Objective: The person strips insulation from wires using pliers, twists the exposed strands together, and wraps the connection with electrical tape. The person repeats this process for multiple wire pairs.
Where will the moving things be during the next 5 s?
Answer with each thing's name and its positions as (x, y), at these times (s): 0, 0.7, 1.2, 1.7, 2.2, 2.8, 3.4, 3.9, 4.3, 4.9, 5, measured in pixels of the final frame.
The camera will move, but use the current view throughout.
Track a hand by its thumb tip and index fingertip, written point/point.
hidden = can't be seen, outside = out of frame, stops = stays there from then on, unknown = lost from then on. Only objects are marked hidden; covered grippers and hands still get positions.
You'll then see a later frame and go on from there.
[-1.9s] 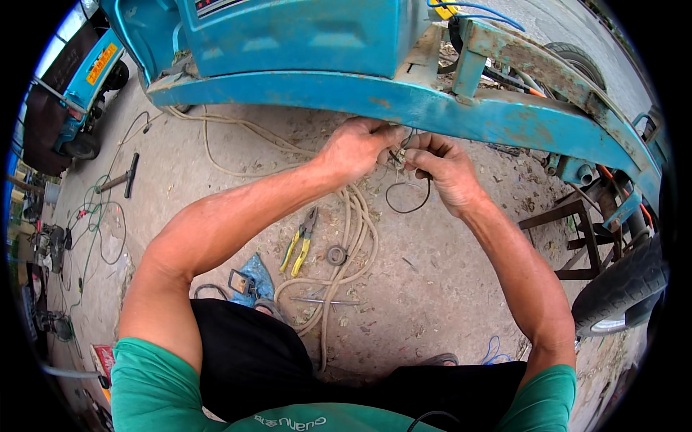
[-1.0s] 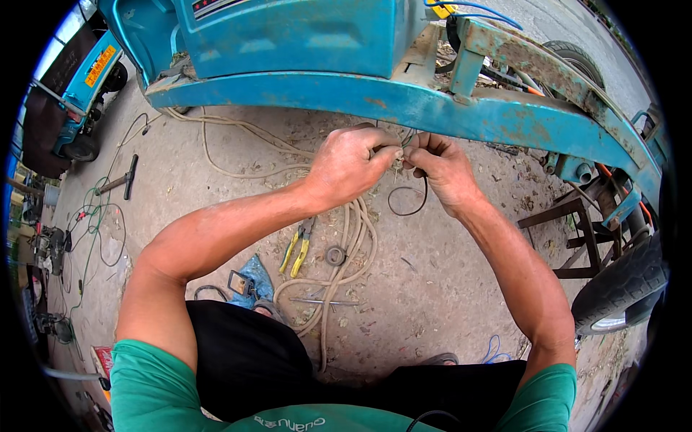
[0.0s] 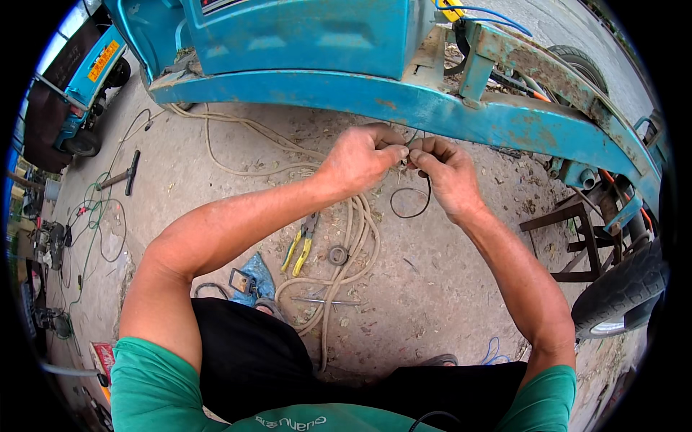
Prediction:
thin black looped wire: (429, 187) (426, 187) (423, 198) (417, 190) (430, 191) (431, 190) (430, 188) (427, 188) (435, 192) (429, 205) (430, 205)
left hand: (404, 152)/(397, 148) (405, 148)/(401, 147) (408, 150)/(407, 158) (411, 156)/(409, 162) (416, 153)/(412, 157) (408, 163)/(408, 164) (403, 165)/(401, 160) (403, 159)/(397, 158) (404, 157)/(401, 157) stops

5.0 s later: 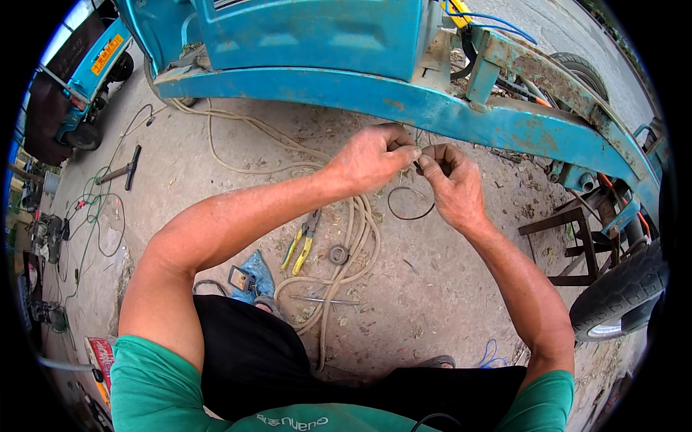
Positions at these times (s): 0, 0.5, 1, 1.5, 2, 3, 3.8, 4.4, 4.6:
left hand: (416, 154)/(406, 156) (415, 161)/(406, 168) (415, 164)/(405, 161) (414, 159)/(405, 166) (409, 158)/(402, 164) (422, 151)/(418, 155) stops

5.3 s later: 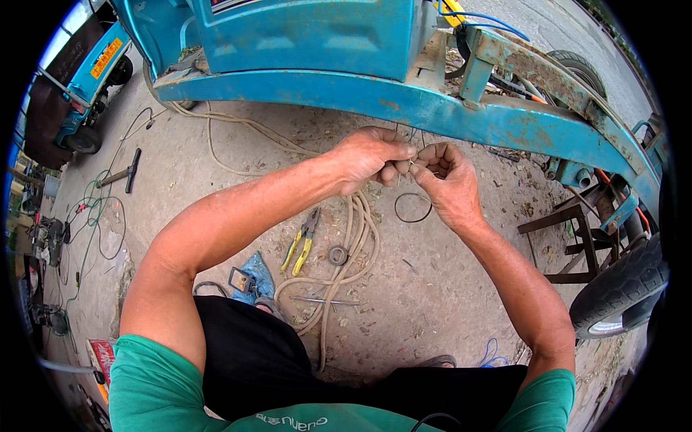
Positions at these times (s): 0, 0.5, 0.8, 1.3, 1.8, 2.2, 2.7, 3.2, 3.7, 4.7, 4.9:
black electrical tape roll: (337, 256) (337, 256) (337, 256) (337, 256) (340, 257) (356, 207) (409, 157) (406, 150) (409, 156) (407, 163) (408, 164)
thin black looped wire: (429, 205) (426, 203) (427, 202) (431, 195) (438, 191) (433, 196) (436, 192) (433, 186) (423, 185) (431, 192) (437, 194)
left hand: (412, 151)/(408, 157) (417, 151)/(409, 158) (420, 153)/(409, 161) (387, 177)/(374, 182) (338, 268)/(332, 258) (349, 222)/(343, 213) (403, 173)/(390, 163) (399, 163)/(388, 160) (403, 172)/(390, 164) (399, 178)/(390, 167) (400, 178)/(390, 167)
right hand: (414, 169)/(421, 161) (413, 171)/(418, 159) (414, 170)/(418, 158) (418, 161)/(417, 156) (421, 156)/(422, 159) (416, 160)/(415, 155) (422, 164)/(419, 157) (429, 152)/(425, 152) (419, 164)/(421, 156) stops

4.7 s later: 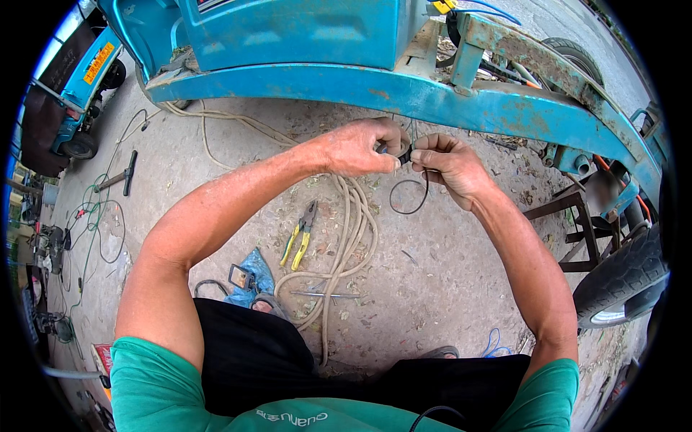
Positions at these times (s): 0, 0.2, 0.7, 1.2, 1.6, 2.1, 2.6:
thin black looped wire: (427, 181) (433, 184) (427, 189) (415, 180) (418, 187) (403, 183) (407, 184)
left hand: (394, 168)/(385, 157) (395, 169)/(385, 158) (395, 167)/(385, 159) (392, 170)/(383, 161) (388, 174)/(380, 163) (375, 170)/(367, 163) (393, 162)/(376, 160)
right hand: (414, 153)/(415, 149) (415, 153)/(416, 151) (420, 157)/(422, 151) (415, 156)/(412, 149) (406, 153)/(403, 149) (401, 155)/(403, 155) (398, 151)/(402, 155)

